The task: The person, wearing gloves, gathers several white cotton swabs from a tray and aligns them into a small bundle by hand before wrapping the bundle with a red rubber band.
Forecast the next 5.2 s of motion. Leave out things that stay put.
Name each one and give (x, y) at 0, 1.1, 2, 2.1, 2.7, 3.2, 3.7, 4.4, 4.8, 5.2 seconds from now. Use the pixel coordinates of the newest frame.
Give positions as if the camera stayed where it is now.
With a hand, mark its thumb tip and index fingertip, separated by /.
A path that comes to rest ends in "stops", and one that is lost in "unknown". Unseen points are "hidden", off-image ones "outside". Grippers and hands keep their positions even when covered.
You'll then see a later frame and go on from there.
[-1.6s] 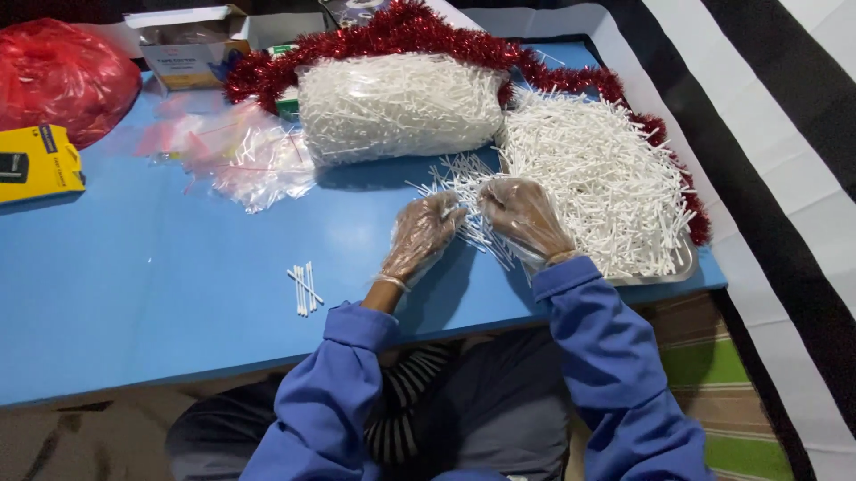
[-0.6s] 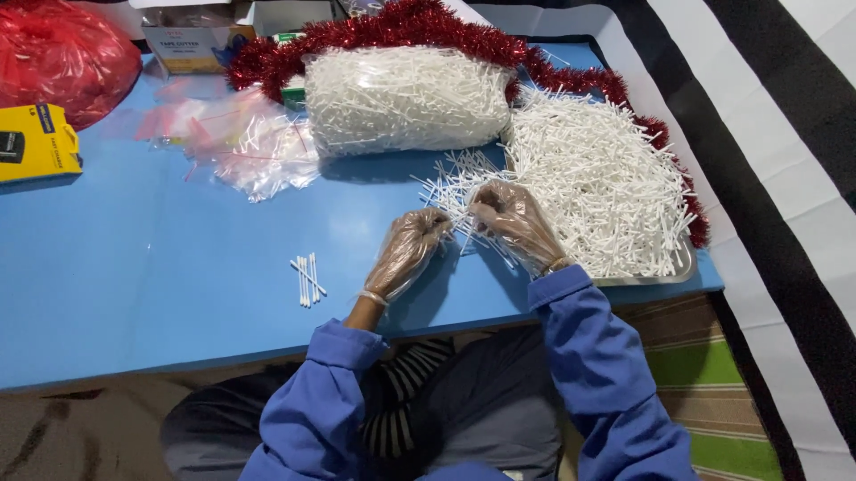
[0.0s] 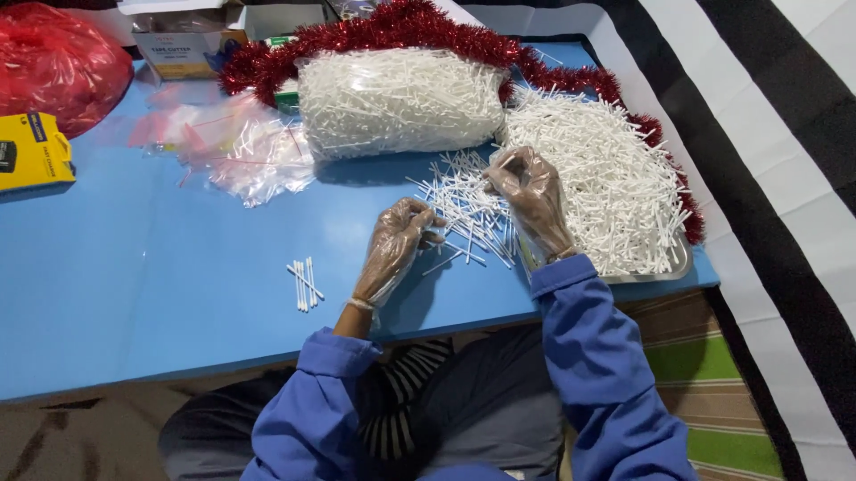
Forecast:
small bunch of white cotton swabs: (433, 223) (420, 211) (402, 223) (399, 223) (393, 219) (383, 226) (381, 229) (361, 230) (345, 258) (315, 289)
left hand: (432, 212)/(435, 215) (423, 205)/(419, 207) (413, 222)/(409, 219) (413, 222)/(409, 222) (398, 216)/(397, 213) (387, 220)/(387, 217) (384, 223)/(383, 222) (353, 225)/(353, 220) (251, 245)/(262, 235) (292, 289)/(296, 270)
right hand: (484, 172)/(489, 171) (426, 220)/(422, 215) (457, 228)/(452, 222) (455, 219)/(451, 214) (411, 222)/(415, 220) (391, 238)/(392, 236) (395, 245)/(396, 244) (364, 246)/(366, 252) (348, 276)/(354, 283) (331, 287)/(331, 295)

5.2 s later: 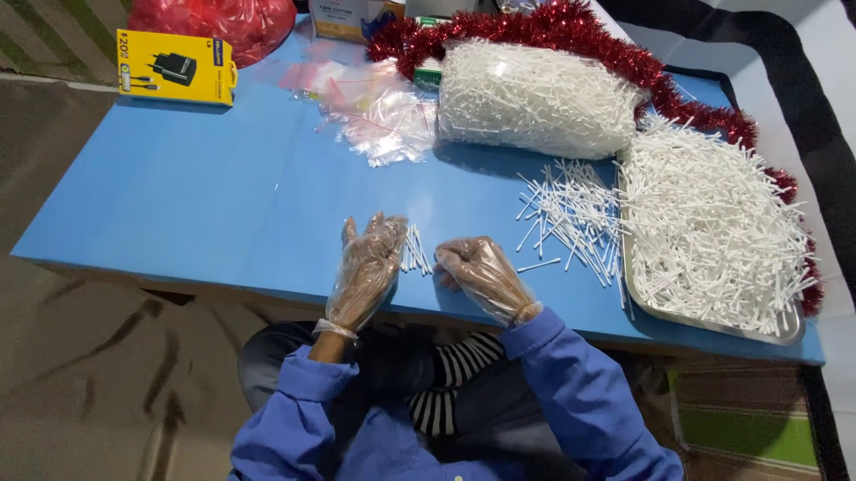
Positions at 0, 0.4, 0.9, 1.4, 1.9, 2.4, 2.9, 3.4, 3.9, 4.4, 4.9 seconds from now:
pair of white cotton swabs: hidden hidden hidden hidden hidden (532, 206) (505, 210) (490, 211) (512, 230) (508, 235) (444, 245)
left hand: (399, 246)/(406, 230) (394, 252)/(416, 220) (402, 233)/(416, 213) (424, 236)/(427, 215) (531, 227)/(539, 226) (535, 211)/(528, 214) (512, 217)/(513, 213) (497, 215)/(493, 217) (517, 231)/(516, 238) (517, 247)/(514, 245) (415, 222)/(423, 208)
right hand: (441, 253)/(434, 262) (433, 274)/(434, 273) (437, 268)/(438, 261) (496, 257)/(492, 251) (556, 241)/(558, 240) (578, 249)/(573, 252) (561, 256)/(559, 251) (538, 241)/(532, 236) (531, 223)/(521, 215) (516, 227)/(511, 217) (455, 269)/(439, 254)

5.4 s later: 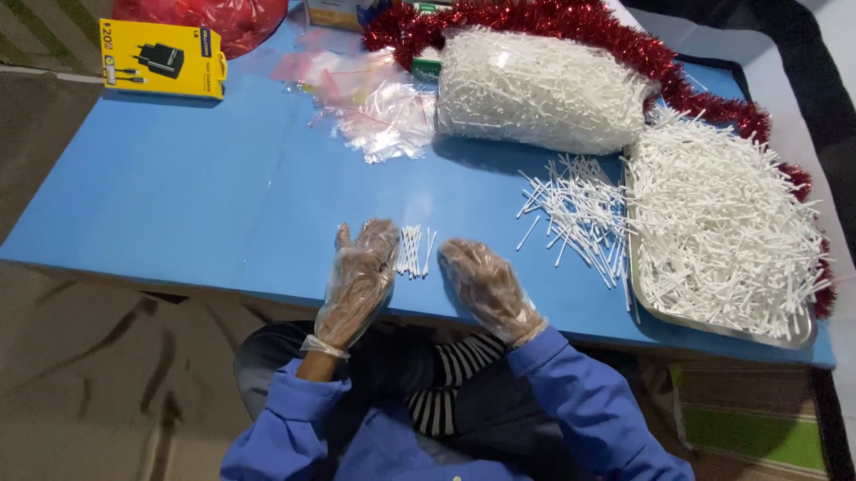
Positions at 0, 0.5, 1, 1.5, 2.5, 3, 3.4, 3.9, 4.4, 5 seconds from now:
few white cotton swabs: hidden hidden hidden hidden hidden hidden (576, 194) (548, 184) (531, 172) (545, 178)
left hand: (389, 255)/(401, 229) (382, 259)/(389, 235) (379, 265)/(393, 234) (396, 252)/(391, 224) (532, 215)/(539, 212) (556, 211)/(558, 213) (574, 195)/(568, 201) (546, 182)/(542, 189) (531, 170)/(522, 170) (541, 182)/(536, 173)
right hand: (443, 263)/(436, 251) (410, 251)/(402, 242) (429, 256)/(408, 239) (426, 252)/(410, 224) (570, 235)/(581, 233) (601, 210)/(606, 222) (587, 211)/(587, 223) (555, 216)/(555, 195) (561, 217)/(560, 193) (577, 204)/(575, 200)

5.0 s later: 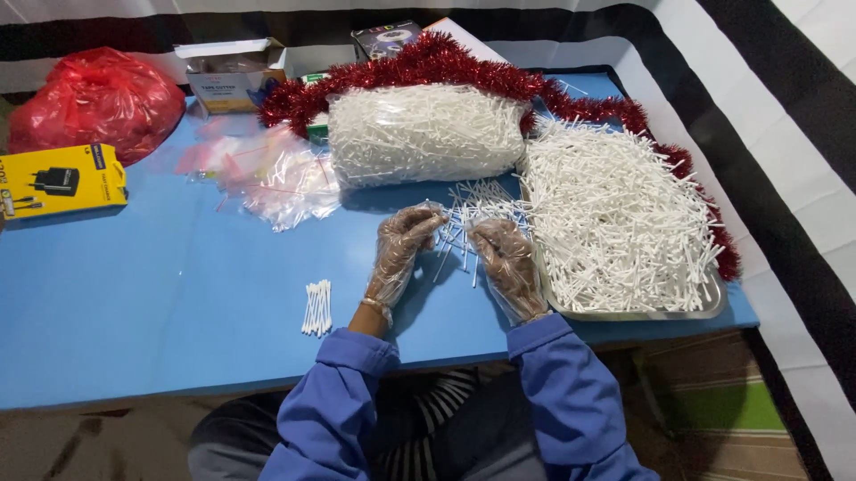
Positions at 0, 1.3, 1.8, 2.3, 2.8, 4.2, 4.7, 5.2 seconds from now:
few white cotton swabs: (441, 215) (457, 240) (457, 238) (453, 242) (447, 233) (412, 265) stops
left hand: (438, 220)/(433, 212) (454, 233)/(449, 227) (452, 228)/(448, 228) (448, 228)/(446, 228) (442, 231)/(443, 226) (420, 261)/(417, 265) (416, 265)/(416, 255) (418, 261)/(420, 258)
right hand: (471, 234)/(470, 231) (461, 245)/(461, 252) (472, 239)/(478, 226) (475, 242)/(466, 233) (469, 234)/(468, 226) (461, 252)/(456, 257) (459, 254)/(454, 251) (464, 248)/(459, 246)

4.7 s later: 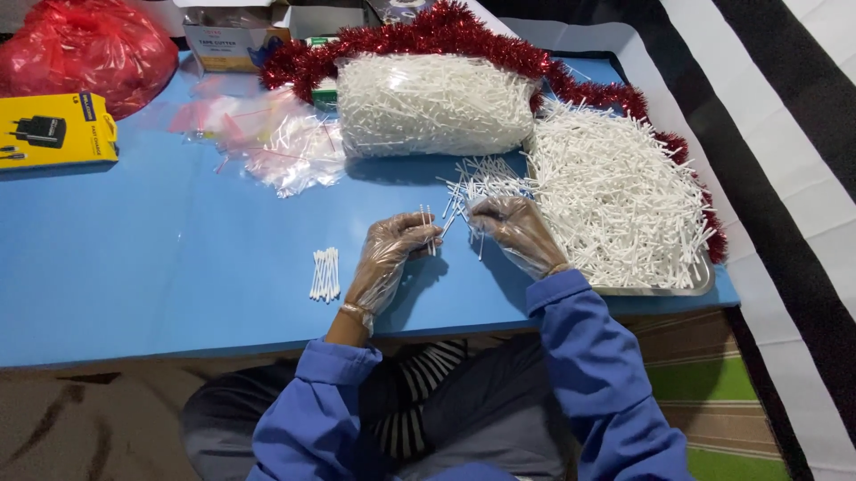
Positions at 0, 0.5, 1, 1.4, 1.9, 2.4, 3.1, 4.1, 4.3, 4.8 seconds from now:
few white cotton swabs: (429, 230) (430, 230) (426, 230) (432, 238) (434, 239) (430, 240) (410, 231) (369, 254) (379, 258) (382, 261)
left hand: (434, 230)/(431, 222) (435, 227)/(436, 225) (432, 224)/(430, 225) (436, 233)/(436, 236) (437, 238)/(439, 245) (428, 234)/(431, 239) (417, 224)/(416, 220) (381, 284)/(387, 268) (374, 294)/(388, 269) (391, 270)/(395, 273)
right hand: (474, 222)/(468, 220) (477, 218)/(471, 217) (475, 212)/(468, 207) (455, 226)/(451, 220) (445, 213)/(447, 200) (458, 204)/(458, 197) (430, 242)/(430, 240) (395, 272)/(393, 272) (418, 263)/(413, 262) (478, 225)/(481, 225)

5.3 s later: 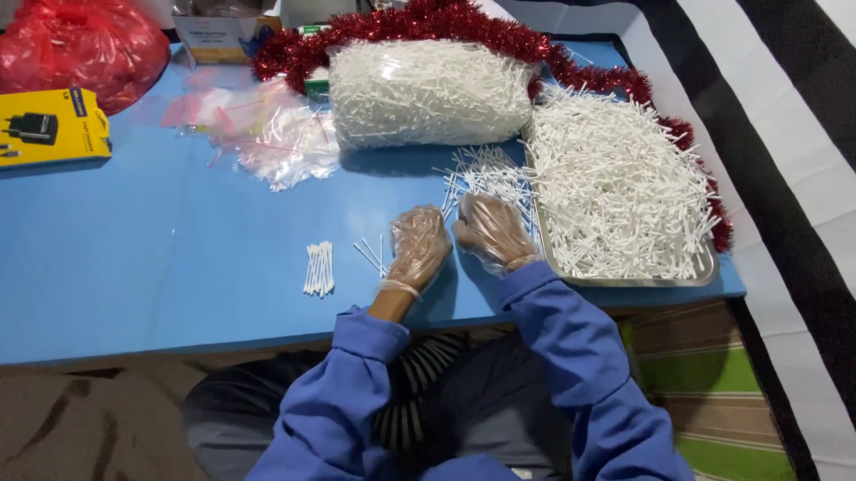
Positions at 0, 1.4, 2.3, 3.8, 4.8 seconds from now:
single white cotton swab: hidden (434, 230) (389, 260) hidden hidden
left hand: (440, 228)/(433, 228) (409, 215)/(411, 205) (361, 253)/(371, 233) (480, 207)/(479, 198) (480, 192)/(476, 188)
right hand: (460, 223)/(468, 222) (443, 234)/(448, 233) (403, 285)/(407, 273) (517, 176)/(514, 184) (489, 183)/(489, 183)

